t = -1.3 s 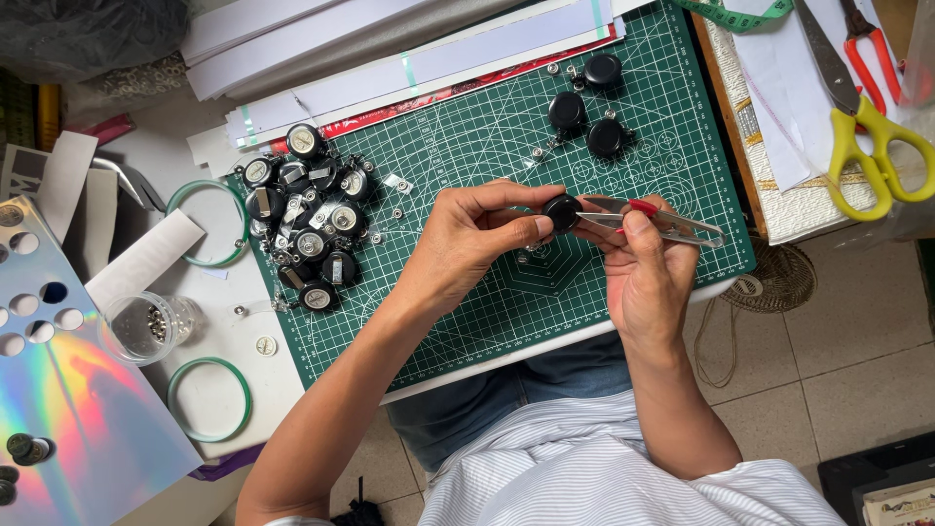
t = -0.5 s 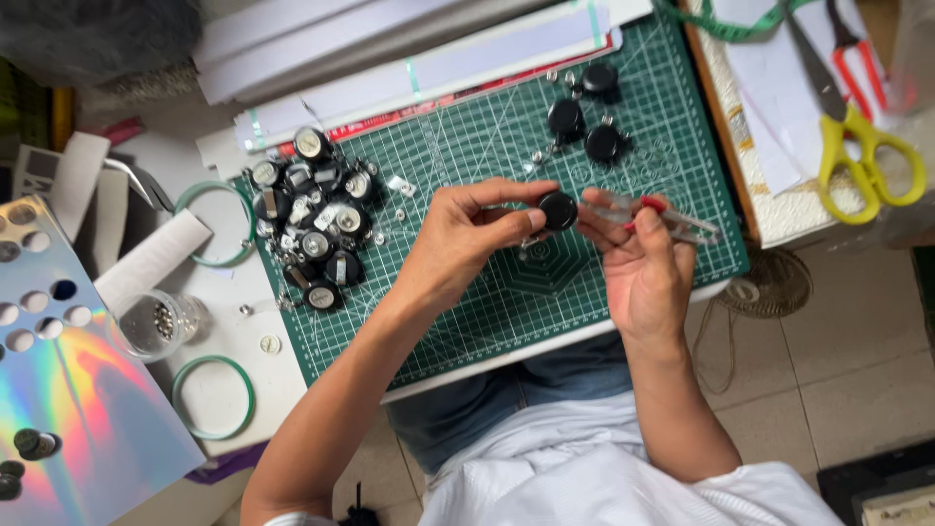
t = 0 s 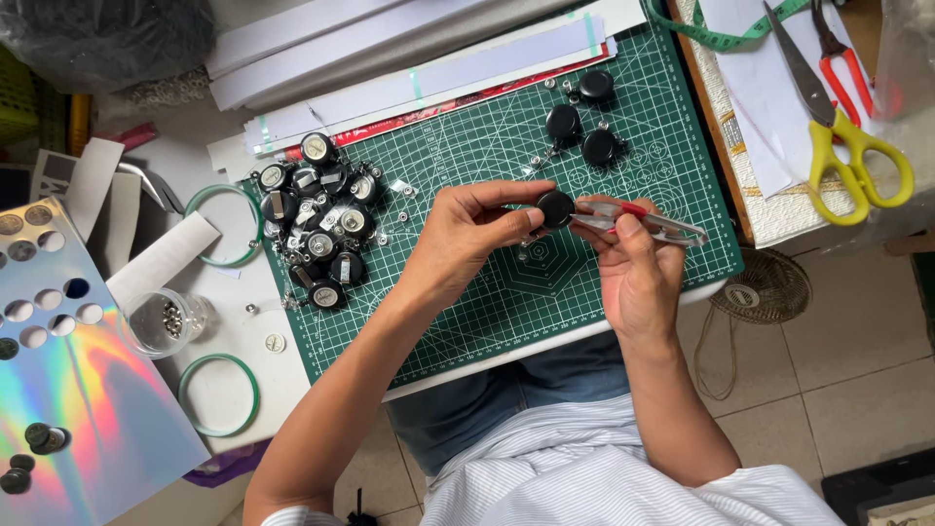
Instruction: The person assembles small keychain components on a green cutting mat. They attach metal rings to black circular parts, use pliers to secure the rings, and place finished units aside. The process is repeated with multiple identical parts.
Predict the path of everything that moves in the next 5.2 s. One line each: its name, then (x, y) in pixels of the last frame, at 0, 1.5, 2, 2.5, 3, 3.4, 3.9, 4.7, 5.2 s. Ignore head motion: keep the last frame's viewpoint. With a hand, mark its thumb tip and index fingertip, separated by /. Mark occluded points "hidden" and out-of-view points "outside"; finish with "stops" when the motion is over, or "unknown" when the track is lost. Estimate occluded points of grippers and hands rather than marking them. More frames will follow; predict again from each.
left hand: (534, 212)/(547, 184) (537, 222)/(549, 192) (535, 220)/(547, 193) (534, 218)/(546, 193) (534, 221)/(542, 192) stops
right hand: (627, 216)/(613, 208) (616, 227)/(601, 223) (614, 228)/(601, 224) (617, 228)/(602, 228) (613, 228)/(599, 226) (612, 226)/(598, 225) (614, 227)/(598, 223) (616, 226)/(598, 223) (622, 224)/(603, 220)

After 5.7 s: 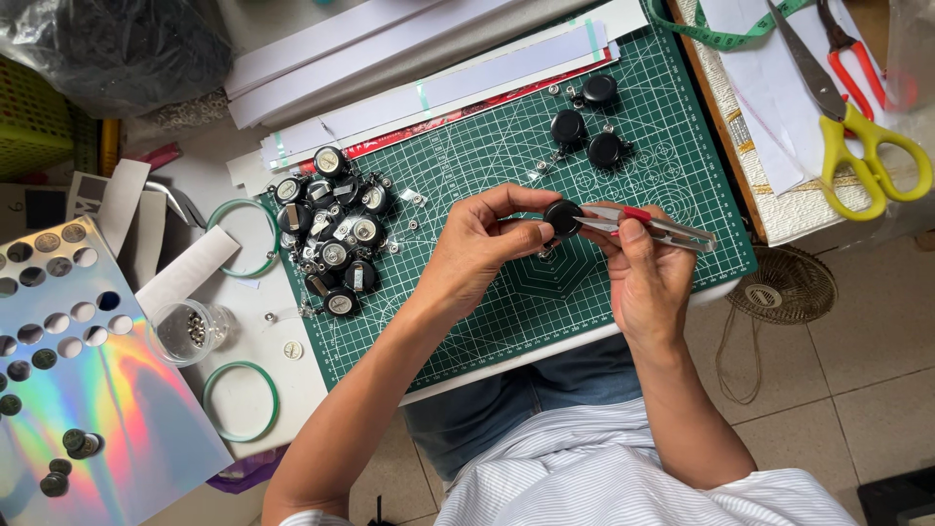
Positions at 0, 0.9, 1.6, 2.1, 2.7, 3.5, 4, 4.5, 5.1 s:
black round badge reel: (562, 218) (548, 201) (531, 191) (524, 196) (521, 197) (521, 197) (515, 196) (507, 202) (503, 206)
metal thread snips with red grips: (644, 225) (676, 223) (670, 222) (669, 223) (668, 223) (665, 225) (660, 227) (650, 233) (649, 235)
left hand: (546, 231)/(555, 201) (532, 216)/(553, 168) (528, 199)/(552, 166) (527, 195)/(552, 182) (527, 194)/(548, 185) (525, 197)/(548, 184) (523, 192)/(544, 169) (498, 178)/(535, 174) (496, 174)/(528, 187)
right hand: (630, 222)/(612, 220) (683, 214)/(638, 198) (672, 217)/(641, 219) (669, 208)/(637, 221) (664, 207)/(634, 222) (663, 208)/(632, 222) (659, 211)/(626, 224) (638, 220)/(607, 233) (648, 219)/(616, 230)

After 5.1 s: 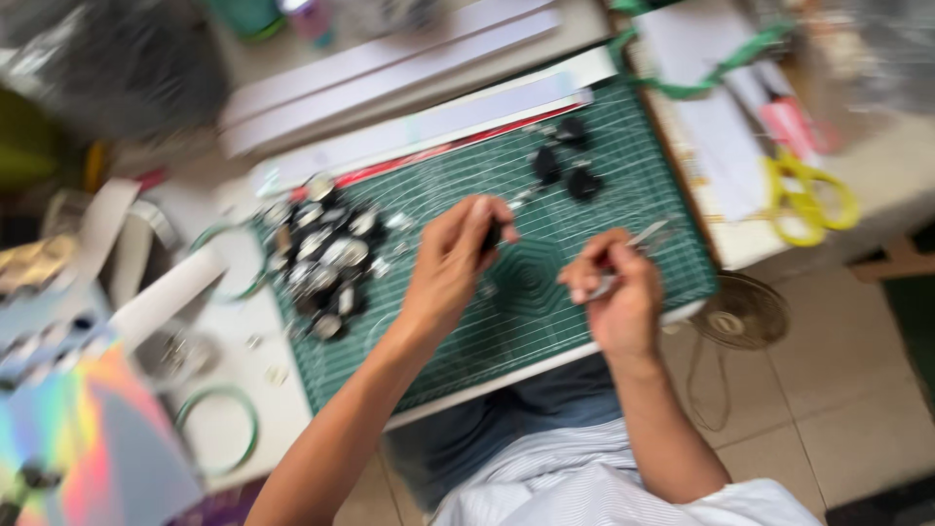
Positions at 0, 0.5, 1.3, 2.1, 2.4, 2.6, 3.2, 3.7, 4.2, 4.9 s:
black round badge reel: (489, 231) (493, 216) (492, 214) (496, 211) (490, 211) (485, 215) (485, 218) (489, 213) (483, 213) (475, 215)
left hand: (483, 201)/(511, 214) (480, 201)/(517, 185) (492, 202)/(514, 190) (512, 219)/(520, 188) (506, 212)/(520, 193) (486, 195)/(512, 206) (487, 195)/(505, 206) (498, 216)/(506, 191) (488, 219)/(504, 207) (483, 219)/(497, 210)

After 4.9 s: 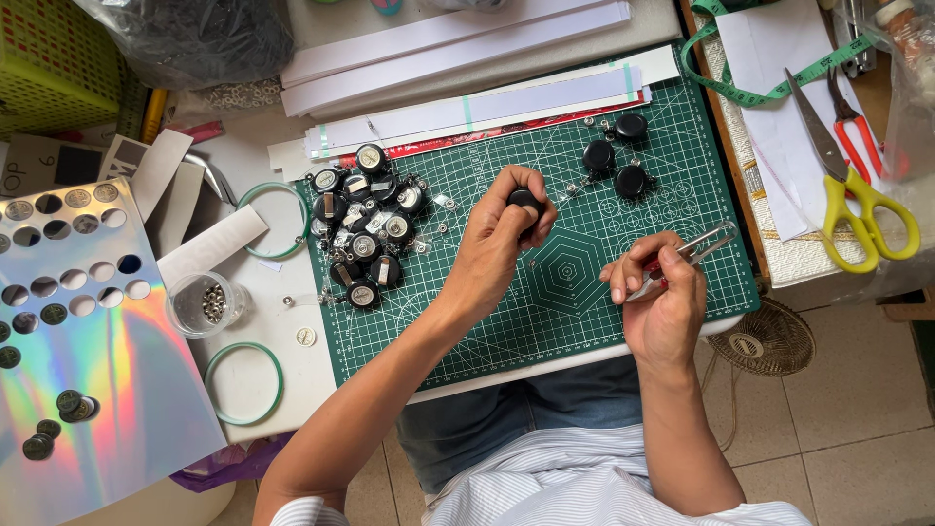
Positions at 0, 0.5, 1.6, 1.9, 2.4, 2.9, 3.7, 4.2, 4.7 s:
black round badge reel: (523, 205) (513, 195) (570, 225) (544, 147) (534, 123) (505, 97) (519, 104) stops
metal thread snips with red grips: (673, 262) (646, 263) (723, 197) (715, 190) (700, 179) stops
left hand: (530, 210)/(546, 202) (499, 176)/(528, 177) (547, 182)/(614, 164) (541, 105)/(590, 62) (504, 117)/(549, 78) (481, 102)/(506, 71) (495, 109)/(513, 78) (496, 103)/(506, 81) (501, 106)/(509, 86)
right hand: (669, 248)/(638, 257) (665, 249)/(641, 244) (705, 196)/(734, 165) (626, 110)/(623, 94) (555, 57)/(563, 31) (522, 110)/(519, 83) (533, 113)/(526, 100) (526, 116)/(514, 71) (530, 106)/(514, 79)

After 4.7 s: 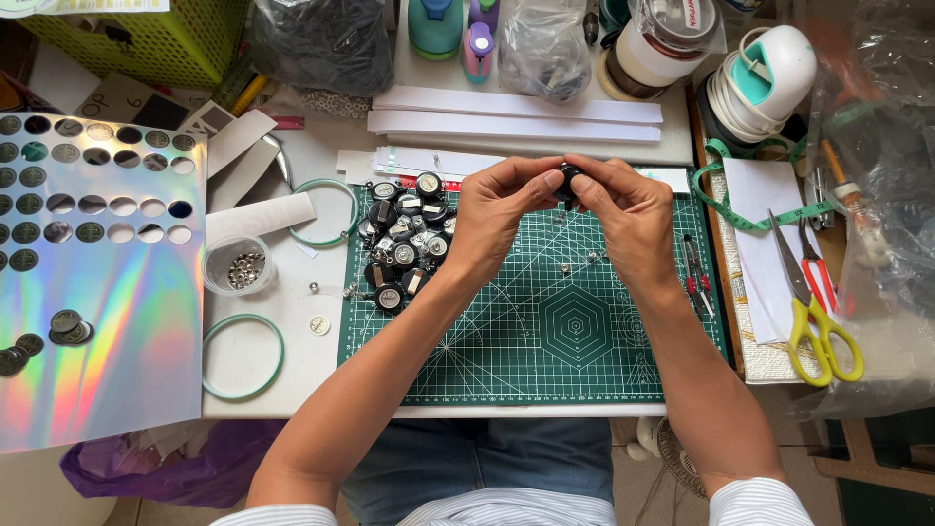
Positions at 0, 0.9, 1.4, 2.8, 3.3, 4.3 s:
right hand: (577, 183)/(569, 160) (607, 157)/(603, 160) (577, 180)/(571, 162) (585, 175)/(575, 168) (628, 145)/(605, 162) (588, 177)/(578, 168)

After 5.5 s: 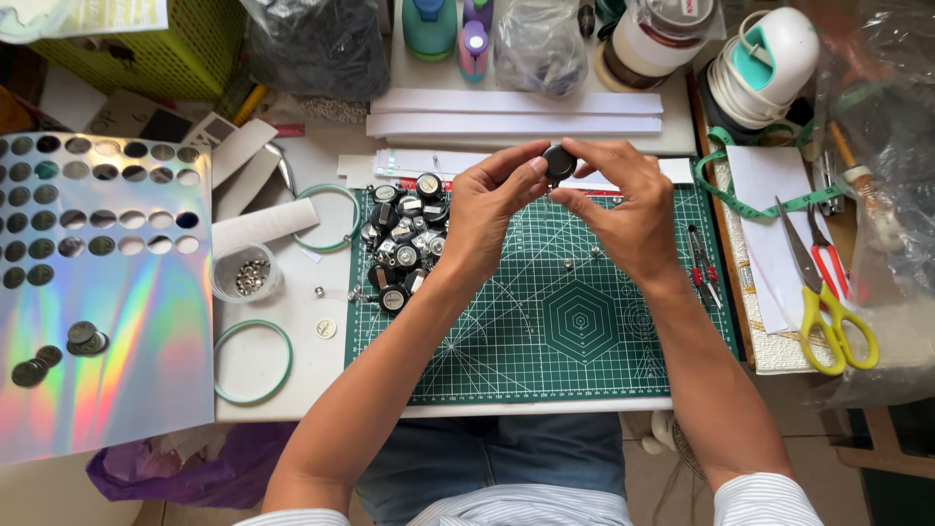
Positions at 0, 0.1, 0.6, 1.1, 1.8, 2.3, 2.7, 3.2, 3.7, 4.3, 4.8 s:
black round badge reel: (558, 162) (556, 162) (554, 171) (554, 169) (552, 171) (551, 164) (560, 169) (570, 179) stops
left hand: (537, 164)/(544, 145) (536, 164)/(544, 146) (537, 165)/(545, 150) (536, 163)/(544, 148) (538, 169)/(543, 149) (534, 162)/(538, 145) (546, 174)/(547, 147) (558, 190)/(561, 160) (559, 192)/(560, 161) (561, 193)/(563, 165) (565, 199)/(567, 172)
right hand: (548, 199)/(565, 145) (554, 194)/(566, 147) (558, 193)/(568, 164) (555, 193)/(566, 159) (556, 192)/(566, 170) (565, 183)/(587, 176) (584, 175)/(561, 156) (583, 182)/(564, 168) (580, 177)/(564, 165) (579, 179)/(566, 169) (585, 179)/(568, 173)

